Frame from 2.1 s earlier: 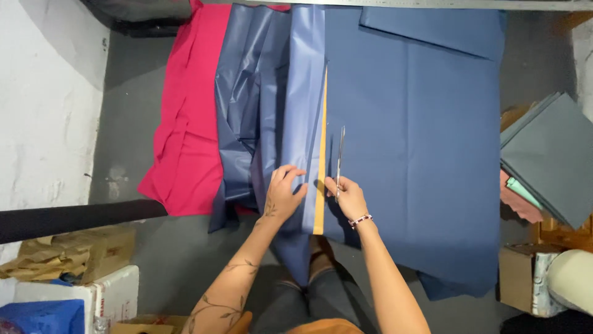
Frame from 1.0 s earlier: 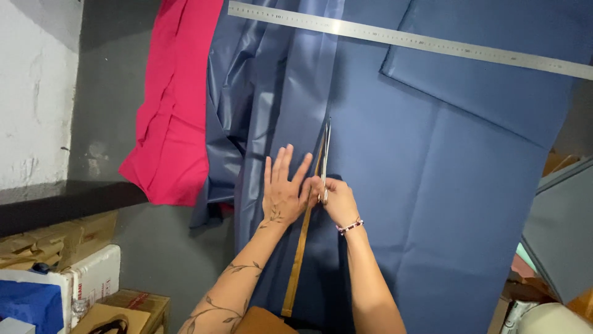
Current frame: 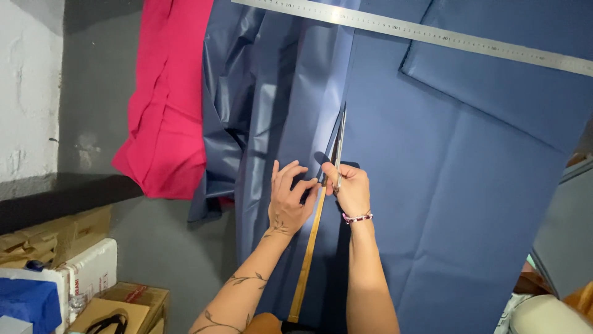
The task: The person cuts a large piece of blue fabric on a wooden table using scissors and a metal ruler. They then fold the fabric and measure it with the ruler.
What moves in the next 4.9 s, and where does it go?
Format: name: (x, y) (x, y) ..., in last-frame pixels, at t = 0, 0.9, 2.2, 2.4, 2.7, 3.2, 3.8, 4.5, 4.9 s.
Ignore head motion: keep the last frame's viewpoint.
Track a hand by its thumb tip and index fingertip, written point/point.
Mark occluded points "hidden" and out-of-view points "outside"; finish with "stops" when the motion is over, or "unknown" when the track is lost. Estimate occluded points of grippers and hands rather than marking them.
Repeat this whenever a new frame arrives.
metal scissors: (340, 151) (341, 154) (338, 147) (338, 147) (339, 142) (341, 137) (343, 129) (345, 115) (348, 101)
right hand: (322, 160)/(326, 189) (331, 165)/(330, 192) (318, 157)/(325, 185) (316, 158)/(323, 186) (319, 152)/(325, 180) (321, 149)/(328, 178) (323, 141)/(330, 172) (327, 126)/(331, 158) (331, 111)/(335, 145)

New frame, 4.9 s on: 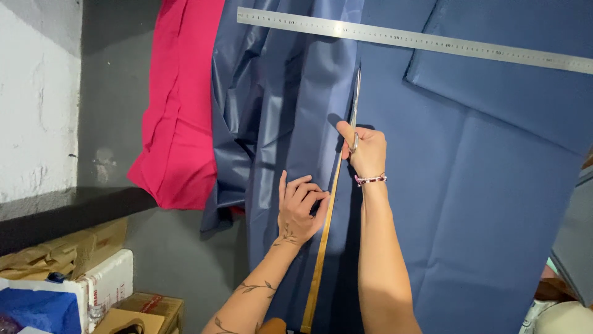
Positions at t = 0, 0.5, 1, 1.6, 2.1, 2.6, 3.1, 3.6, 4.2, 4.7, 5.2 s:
metal scissors: (355, 111) (358, 111) (443, 37) (422, 38) outside (498, 28) (369, 142) (359, 119) (358, 101) (358, 103) (361, 91)
long metal ruler: (423, 41) (423, 41) (472, 49) (480, 64) (501, 33) (490, 64) (482, 111) stops
thin blue fabric strip: hidden hidden hidden hidden hidden hidden (335, 134) (335, 155) stops
left hand: (327, 195)/(326, 198) (327, 195)/(325, 199) (330, 197)/(329, 199) (332, 198)/(328, 200) (333, 196)/(329, 198) (333, 198)/(328, 200) (309, 192)/(313, 189) (319, 192)/(318, 195) stops
right hand: (338, 121)/(344, 154) (346, 121)/(344, 157) (433, 66)/(456, 67) (443, 63)/(454, 56) (505, 61)/(509, 44) (495, 76)/(500, 66) (366, 173)/(368, 183) (347, 126)/(347, 157) (339, 111)/(343, 138) (337, 113)/(349, 144) (340, 102)/(351, 136)

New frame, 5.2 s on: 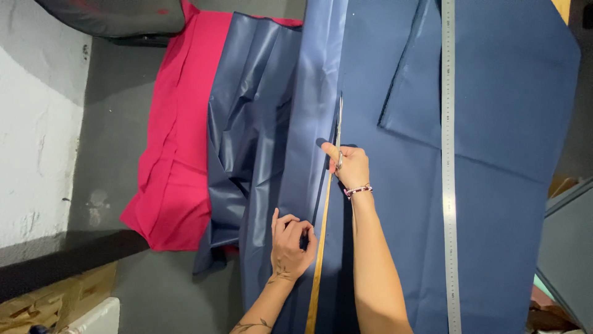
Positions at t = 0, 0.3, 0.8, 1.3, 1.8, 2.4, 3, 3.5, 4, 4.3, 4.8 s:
metal scissors: (339, 133) (341, 119) (342, 111) (340, 109) (343, 100) (346, 87) (348, 73) (350, 61) (350, 58) stops
thin blue fabric strip: (321, 193) (321, 190) (321, 188) (322, 184) (323, 181) (324, 176) (325, 170) stops
right hand: (321, 143)/(333, 172) (326, 128)/(335, 159) (326, 122)/(333, 151) (325, 119)/(332, 149) (327, 110)/(337, 142) (329, 94)/(340, 128) (333, 79)/(343, 116) (337, 67)/(344, 103) (335, 66)/(342, 100) (335, 60)/(345, 94) (333, 64)/(345, 93)

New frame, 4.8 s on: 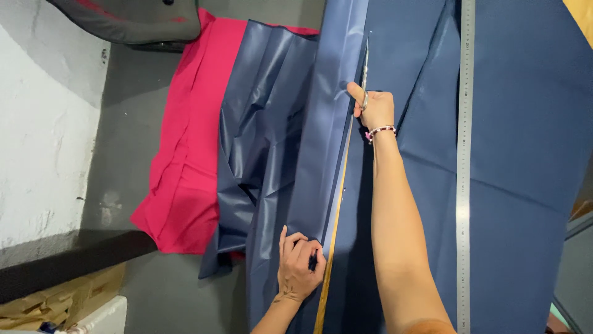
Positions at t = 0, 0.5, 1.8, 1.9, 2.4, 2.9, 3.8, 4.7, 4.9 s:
metal scissors: (365, 74) (383, 229) outside outside outside outside (536, 110) (423, 46) (417, 45)
thin blue fabric strip: (335, 184) (329, 198) outside outside outside outside (443, 326) (347, 123) (351, 117)
left hand: (318, 249)/(319, 251) (317, 245)/(317, 246) outside outside outside outside outside/(433, 331) (358, 54)/(353, 61) (360, 49)/(357, 56)
right hand: (348, 83)/(359, 112) (365, 240)/(365, 268) outside outside outside outside (524, 118)/(536, 149) (424, 43)/(435, 76) (419, 39)/(430, 73)

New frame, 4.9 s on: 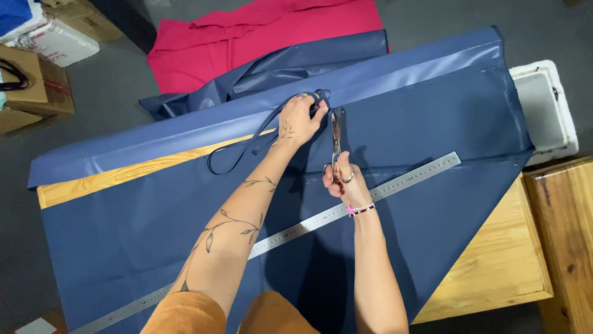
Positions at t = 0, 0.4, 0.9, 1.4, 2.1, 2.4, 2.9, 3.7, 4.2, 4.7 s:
metal scissors: (336, 148) (336, 144) (333, 142) (370, 189) (413, 245) (413, 245) (413, 245) (408, 244) (578, 243) outside
thin blue fabric strip: (264, 129) (261, 129) (261, 129) (255, 162) outside (378, 286) (539, 158) hidden hidden hidden
left hand: (325, 108)/(320, 110) (322, 108)/(318, 110) (321, 109)/(318, 109) (284, 158)/(290, 178) outside (357, 298)/(363, 294) (592, 267)/outside (352, 275)/(353, 268) (275, 292)/(268, 284) (268, 273)/(253, 265)
right hand: (344, 149)/(328, 176) (331, 152)/(327, 175) (322, 148)/(324, 171) (342, 207)/(355, 229) outside (407, 277)/(391, 289) (542, 141)/(545, 148) (396, 232)/(413, 230) (569, 257)/(582, 228) (566, 254)/outside

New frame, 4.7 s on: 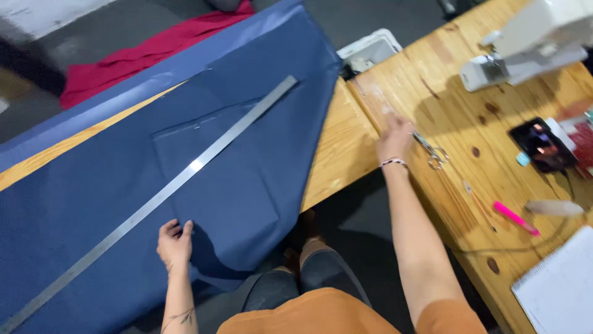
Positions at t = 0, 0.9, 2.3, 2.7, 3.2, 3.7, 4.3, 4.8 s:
long metal ruler: (158, 199) (179, 202) (475, 197) (482, 197) (439, 114) stops
large blue fabric: (148, 167) (148, 167) (148, 167) (148, 167) (148, 167) (148, 167) (178, 180) (158, 196)
left hand: (190, 224)/(176, 223) (192, 225)/(191, 227) (238, 251)/(210, 250) (237, 278)/(221, 278) (243, 300)/(237, 298) (205, 313)/(199, 309) (168, 289)/(144, 284) (176, 279)/(137, 282)
right hand: (389, 130)/(398, 116) (221, 185)/(222, 174) (476, 218)/(484, 208) (460, 218)/(472, 206) (325, 216)/(323, 214) (226, 243)/(219, 245) (183, 232)/(198, 218) (188, 233)/(199, 235)

